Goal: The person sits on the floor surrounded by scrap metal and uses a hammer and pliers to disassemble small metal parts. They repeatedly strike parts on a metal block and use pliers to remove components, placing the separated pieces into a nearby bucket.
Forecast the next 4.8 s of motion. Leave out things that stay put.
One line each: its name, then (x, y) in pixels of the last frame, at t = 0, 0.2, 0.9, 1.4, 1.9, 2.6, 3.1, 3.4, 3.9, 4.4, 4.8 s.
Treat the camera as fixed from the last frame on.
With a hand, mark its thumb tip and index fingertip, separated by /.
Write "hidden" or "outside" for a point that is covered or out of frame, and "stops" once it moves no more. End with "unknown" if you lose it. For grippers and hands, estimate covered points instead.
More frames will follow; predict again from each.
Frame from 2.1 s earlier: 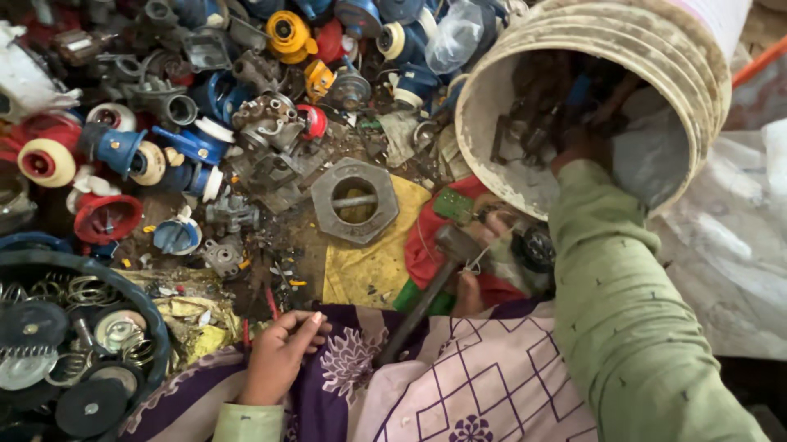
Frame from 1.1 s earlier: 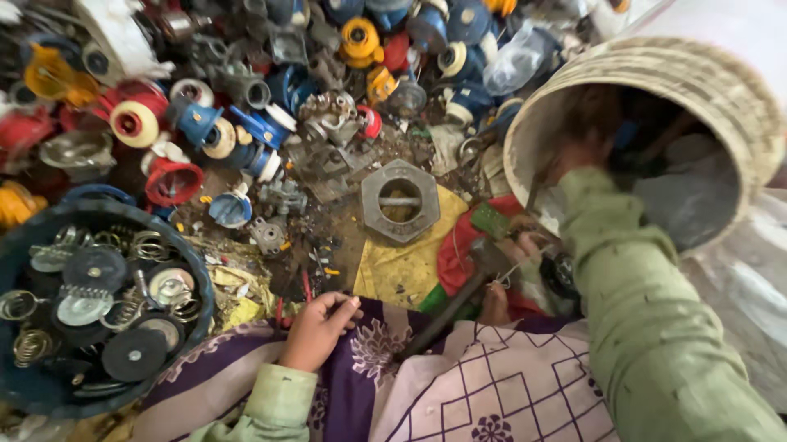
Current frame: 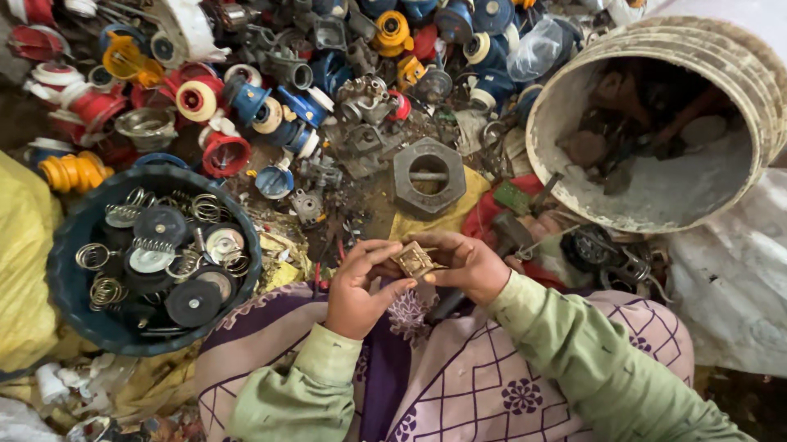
small square metal part: (413, 260) (413, 264) (415, 269) (383, 254) (382, 260) (311, 235) stops
round rusty metal housing with stem: (583, 147) (583, 147) (583, 147) (583, 147) (583, 147) (583, 147) (570, 153) (564, 156) (554, 169) stops
left hand: (411, 284)/(401, 248) (417, 284)/(404, 250) (417, 287)/(402, 252) (359, 249)/(382, 250) (358, 250)/(386, 251) (325, 241)/(351, 242) (345, 239)/(360, 239) (348, 242)/(362, 242) (350, 243)/(363, 242) stops
right hand: (431, 281)/(414, 239) (432, 278)/(409, 240) (438, 281)/(409, 243) (439, 271)/(418, 237) (439, 264)/(421, 237) (488, 218)/(495, 205) (556, 146)/(564, 116) (524, 153)/(530, 126) (582, 154)/(601, 133) (577, 141)/(584, 129) (575, 138)/(609, 119)

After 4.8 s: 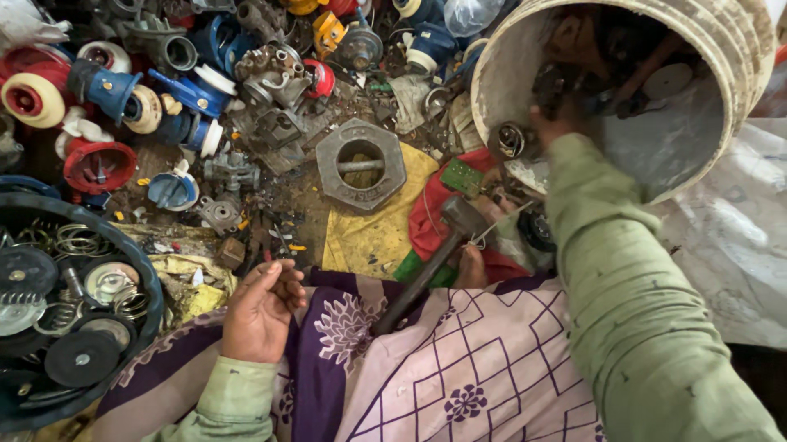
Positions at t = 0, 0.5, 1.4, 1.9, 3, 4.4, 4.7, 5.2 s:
cylindrical metal rotor with shaft: hidden hidden (547, 99) (350, 337) (271, 364) (306, 329) stops
left hand: (269, 270)/(287, 265) (270, 271)/(287, 265) (274, 269)/(289, 263) (331, 307)/(340, 282) (320, 308)/(290, 279) (311, 305)/(326, 289) (307, 304)/(327, 289) (318, 313)/(329, 297)
right hand: (528, 105)/(564, 79) (562, 82)/(560, 96) (545, 88)/(556, 90) (409, 230)/(401, 231) (398, 224)/(354, 234) (384, 227)/(380, 233) (383, 225)/(383, 234) (382, 219)/(386, 236)

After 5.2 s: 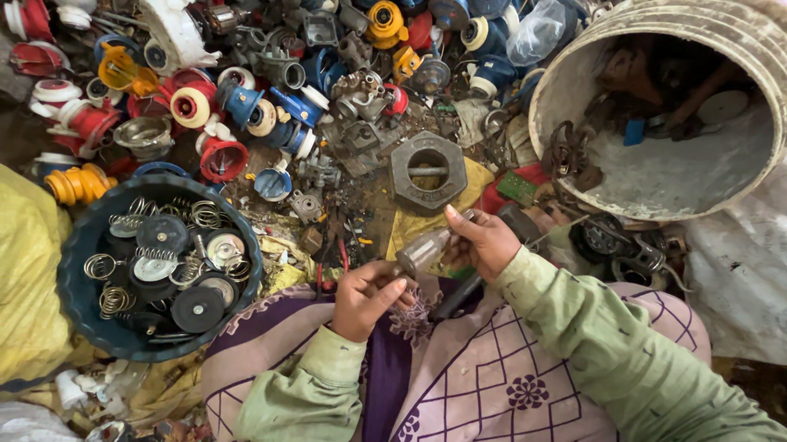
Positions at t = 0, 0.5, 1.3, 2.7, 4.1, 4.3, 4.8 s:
cylindrical metal rotor with shaft: (425, 250) (409, 246) (446, 198) (305, 180) stops
rusty metal bracket assembly: (566, 149) (566, 149) (566, 149) (566, 149) (582, 136) (643, 101) (607, 131)
left hand: (397, 282)/(405, 271) (370, 258)/(389, 248) (362, 249)/(383, 250) (176, 294)/(277, 211) (253, 253)/(292, 233) (254, 253)/(293, 237) (271, 248)/(306, 233)
right hand: (453, 210)/(454, 227) (440, 230)/(443, 245) (439, 228)/(448, 247) (421, 284)/(424, 265) (517, 176)/(544, 142) (588, 137)/(632, 114) (549, 176)/(586, 134)

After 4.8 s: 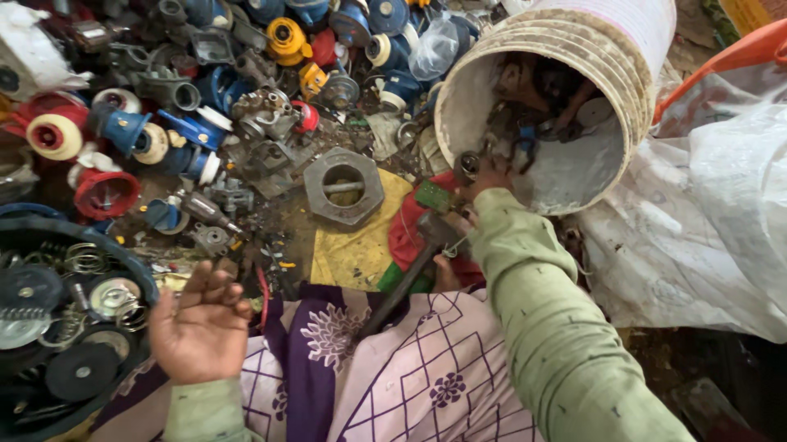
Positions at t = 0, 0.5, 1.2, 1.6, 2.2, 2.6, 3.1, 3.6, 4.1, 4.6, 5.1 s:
round rusty metal housing with stem: (469, 166) (412, 176) (329, 260) (330, 262) (332, 263) (332, 263) (333, 262) (318, 267) (329, 251) (336, 226) (279, 212)
steel hammer: (419, 262) (419, 262) (419, 262) (419, 262) (419, 262) (419, 262) (419, 262) (419, 262) (419, 262) (419, 262) (407, 277)
left hand: (162, 293)/(205, 271) (249, 276)/(277, 264) (306, 287)/(308, 272) (294, 281)/(313, 286) (297, 284)/(315, 283) (297, 285)/(315, 283) (299, 286)/(314, 279) (293, 289)/(316, 296) (332, 293)/(340, 297) (328, 253)/(324, 245) (283, 241)/(287, 235)
right hand: (458, 187)/(485, 146) (432, 165)/(423, 174) (354, 246)/(347, 254) (356, 238)/(349, 244) (357, 235)/(343, 245) (358, 235)/(342, 246) (357, 236)/(345, 246) (352, 252)/(333, 240) (331, 275)/(335, 240) (356, 250)/(353, 245) (388, 258)/(391, 257)

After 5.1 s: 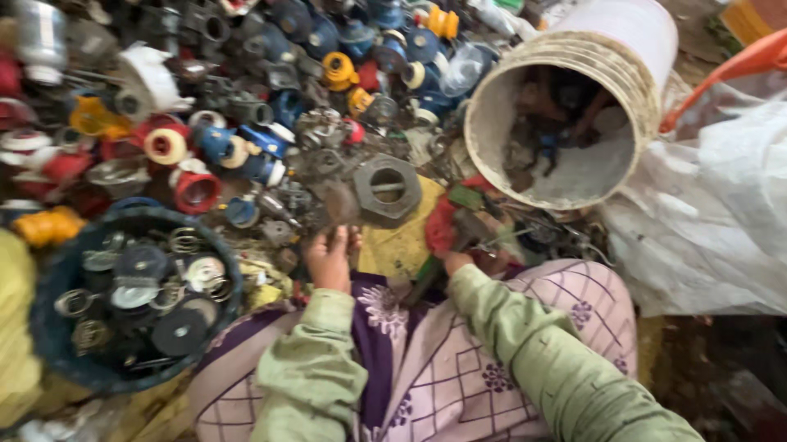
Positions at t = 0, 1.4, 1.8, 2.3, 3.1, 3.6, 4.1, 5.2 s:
round rusty metal housing with stem: (341, 203) (363, 191) (365, 190) (361, 191) (331, 189) (355, 195) (378, 201) (376, 206)
steel hammer: (453, 253) (405, 188) (438, 147) (413, 173) (433, 183) (449, 218) (453, 219) (414, 185)
left hand: (342, 229)/(345, 224) (355, 228)/(342, 202) (355, 231)/(339, 201) (357, 234)/(347, 199) (334, 219)/(315, 193) (335, 203)/(326, 189) (365, 212)/(357, 205) (345, 215)/(356, 213)
right hand: (431, 245)/(433, 246) (405, 239)/(420, 225) (418, 205)/(431, 187) (412, 234)/(422, 220) (423, 246)/(433, 244) (426, 247)/(431, 252) (428, 240)/(433, 244) (410, 249)/(424, 234)

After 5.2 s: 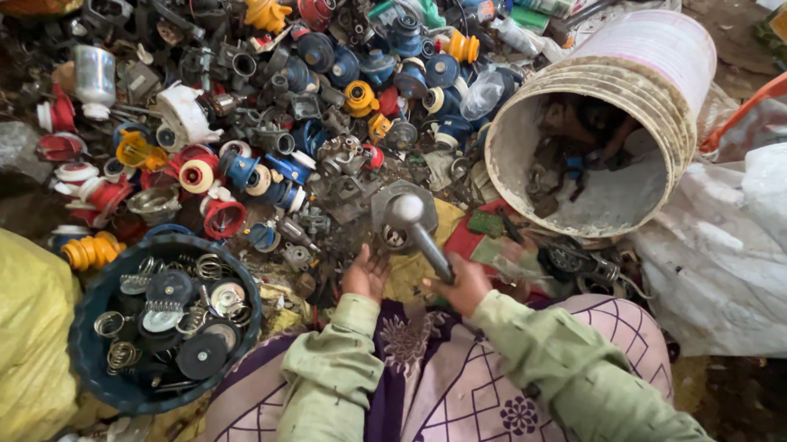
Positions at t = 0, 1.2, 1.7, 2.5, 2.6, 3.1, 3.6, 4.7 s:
round rusty metal housing with stem: (393, 235) (378, 234) (382, 226) (398, 231) (394, 230) stops
steel hammer: (421, 235) (481, 205) (456, 217) (420, 225) (423, 229) (486, 203) (426, 229) (436, 211)
right hand: (426, 283)/(441, 267) (455, 240)/(466, 239) (442, 251)/(450, 256) (423, 267)/(441, 268) (427, 269)/(444, 270) (453, 235)/(462, 232) (434, 273)/(448, 266) (430, 254)/(441, 254)

